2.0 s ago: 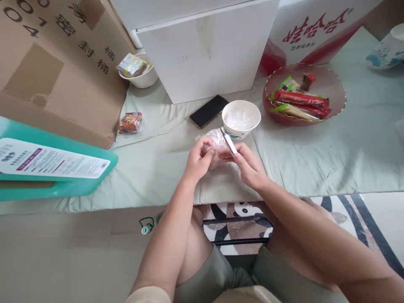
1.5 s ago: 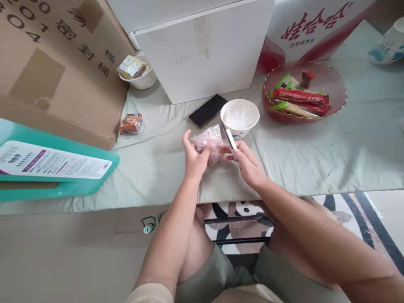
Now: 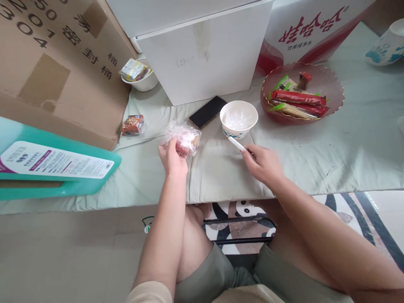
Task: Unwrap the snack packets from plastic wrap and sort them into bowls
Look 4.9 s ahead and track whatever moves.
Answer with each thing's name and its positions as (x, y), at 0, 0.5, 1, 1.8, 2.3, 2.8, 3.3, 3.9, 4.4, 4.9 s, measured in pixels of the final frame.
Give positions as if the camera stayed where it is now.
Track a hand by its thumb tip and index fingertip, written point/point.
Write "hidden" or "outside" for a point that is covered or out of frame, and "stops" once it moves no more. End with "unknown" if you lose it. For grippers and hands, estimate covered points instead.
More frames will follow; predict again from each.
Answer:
white utility knife: (241, 147) (247, 147) (258, 149) stops
pink snack packet: (183, 143) (210, 155) (216, 161) (216, 162) (215, 166) (214, 165) (225, 175) (319, 77) (317, 85) (317, 85)
clear plastic wrap: (182, 139) (209, 153) (213, 157) (214, 160) (215, 174) (215, 171) (213, 167) (225, 168) (226, 174) (227, 175)
left hand: (177, 137)/(170, 142) (205, 151)/(194, 144) (188, 153)/(190, 154) (194, 169)/(195, 174) (198, 166)/(199, 154) (187, 143)/(191, 143) (188, 142)/(192, 143) (197, 139)/(201, 139) (201, 146)/(202, 144) (196, 148)/(196, 148)
right hand: (242, 152)/(240, 159) (251, 152)/(245, 142) (249, 154)/(246, 158) (236, 171)/(236, 175) (227, 163)/(221, 153) (212, 173)/(213, 155) (225, 178)/(223, 170) (330, 68)/(354, 54) (246, 162)/(249, 140) (269, 139)/(266, 139)

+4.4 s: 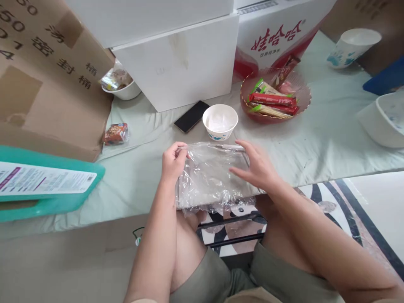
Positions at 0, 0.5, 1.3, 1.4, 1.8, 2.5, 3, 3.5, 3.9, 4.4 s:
clear plastic wrap: (213, 177) (214, 178) (219, 168) (216, 166) (217, 159) (221, 155) (225, 152) (203, 157) (210, 187) (210, 148)
left hand: (186, 151)/(188, 149) (182, 154)/(182, 153) (172, 144)/(170, 147) (169, 143)/(166, 144) (189, 153)/(186, 152) (184, 151)/(182, 145) (173, 147)/(177, 150) (174, 165)/(170, 149) (179, 176)/(183, 160) (195, 154)/(194, 144)
right hand: (230, 163)/(231, 142) (249, 140)/(246, 140) (252, 140)/(254, 135) (243, 146)/(247, 143) (247, 138)/(248, 141) (258, 140)/(261, 141) (259, 138)/(264, 137) (269, 137)/(273, 133) (211, 179)/(206, 158) (215, 148)/(221, 152)

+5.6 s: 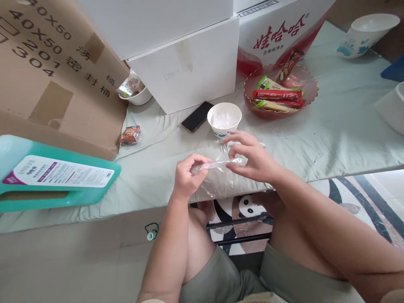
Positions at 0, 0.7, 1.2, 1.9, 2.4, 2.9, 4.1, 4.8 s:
white utility knife: (249, 145) (249, 145) (249, 145) (249, 145) (249, 145) (249, 145) hidden (237, 154)
clear plastic wrap: (218, 167) (220, 162) (219, 153) (222, 151) (224, 106) (219, 127) hidden (226, 121)
red-brown snack packet: (130, 136) (130, 136) (130, 136) (130, 136) (130, 136) (130, 136) (213, 132) (193, 138)
clear plastic wrap: (132, 136) (132, 136) (132, 136) (132, 136) (132, 136) (132, 136) (220, 128) (196, 138)
left hand: (208, 166)/(207, 165) (209, 154)/(203, 149) (209, 149)/(209, 146) (221, 154)/(219, 149) (197, 136)/(198, 140) (166, 140)/(169, 145) (183, 138)/(192, 136) (194, 139)/(182, 130)
right hand: (225, 166)/(230, 160) (222, 158)/(224, 150) (226, 148)/(224, 145) (221, 151)/(223, 147) (227, 113)/(226, 112) (212, 122)/(208, 124) (205, 134)/(198, 130) (232, 155)/(232, 157)

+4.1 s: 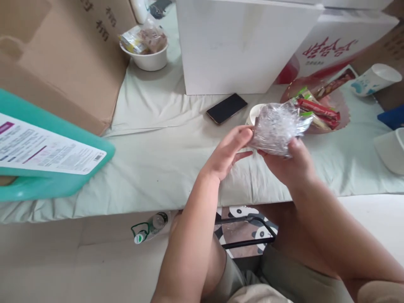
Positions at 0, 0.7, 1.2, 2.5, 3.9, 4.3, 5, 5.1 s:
white utility knife: hidden (276, 159) (257, 146) (300, 150) stops
red-brown snack packet: (275, 130) (224, 131) (238, 137) (249, 155) (255, 155) (265, 158) (248, 156) (246, 157)
clear plastic wrap: (279, 128) (223, 132) (237, 138) (237, 152) (241, 152) (241, 160) (231, 172) (233, 175)
left hand: (253, 130)/(250, 130) (239, 134)/(222, 119) (252, 144)/(242, 127) (243, 146)/(236, 147) (231, 146)/(226, 151) (242, 175)/(235, 172) (239, 145)/(229, 149) (245, 146)/(231, 150)
right hand: (285, 132)/(254, 124) (280, 160)/(273, 162) (256, 154)/(253, 159) (261, 166)/(258, 147) (292, 152)/(285, 153) (298, 170)/(287, 174) (251, 168)/(241, 149) (250, 166)/(241, 146)

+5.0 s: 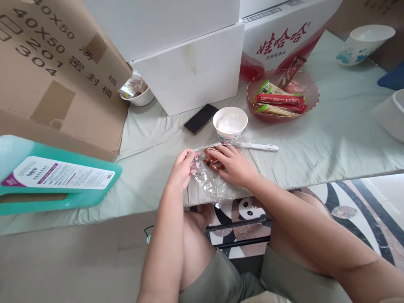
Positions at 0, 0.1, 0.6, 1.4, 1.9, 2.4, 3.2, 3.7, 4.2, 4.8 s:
red-brown snack packet: (214, 158) (213, 159) (247, 148) (269, 98) stops
clear plastic wrap: (211, 174) (212, 176) (213, 173) (223, 173) (222, 180) (221, 163) (224, 156) (230, 160) (231, 161) (219, 171)
left hand: (198, 152)/(195, 156) (201, 151)/(195, 156) (191, 148)/(187, 150) (192, 144)/(192, 148) (192, 154)/(191, 152) (184, 144)/(168, 132) (184, 145)/(182, 145) (188, 147)/(192, 155) (194, 158)/(193, 143) (184, 156)/(189, 137)
right hand: (220, 168)/(206, 154) (219, 167)/(206, 151) (240, 156)/(234, 135) (236, 141)/(234, 131) (244, 148)/(240, 149) (253, 142)/(259, 145) (265, 136)/(268, 132) (267, 139)/(271, 145) (280, 140)/(274, 139) (217, 165)/(220, 166)

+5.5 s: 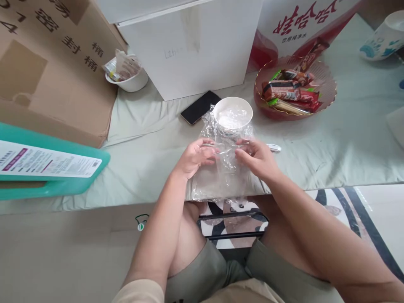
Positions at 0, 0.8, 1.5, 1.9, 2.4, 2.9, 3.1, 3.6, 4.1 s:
clear plastic wrap: (226, 160) (222, 172) (226, 159) (227, 150) (225, 148) (223, 151) (228, 153) (223, 139) (225, 150)
left hand: (218, 151)/(214, 145) (200, 153)/(202, 156) (210, 154)/(208, 149) (204, 139)/(198, 133) (198, 139)/(194, 134) (205, 147)/(204, 142) (198, 142)/(199, 148) (192, 140)/(188, 136) (225, 149)/(222, 140)
right hand: (235, 149)/(235, 147) (245, 151)/(242, 157) (236, 151)/(240, 148) (236, 150)/(239, 153) (233, 149)/(239, 152) (242, 146)/(246, 146) (252, 145)/(258, 146) (238, 153)/(245, 155) (235, 151)/(239, 148)

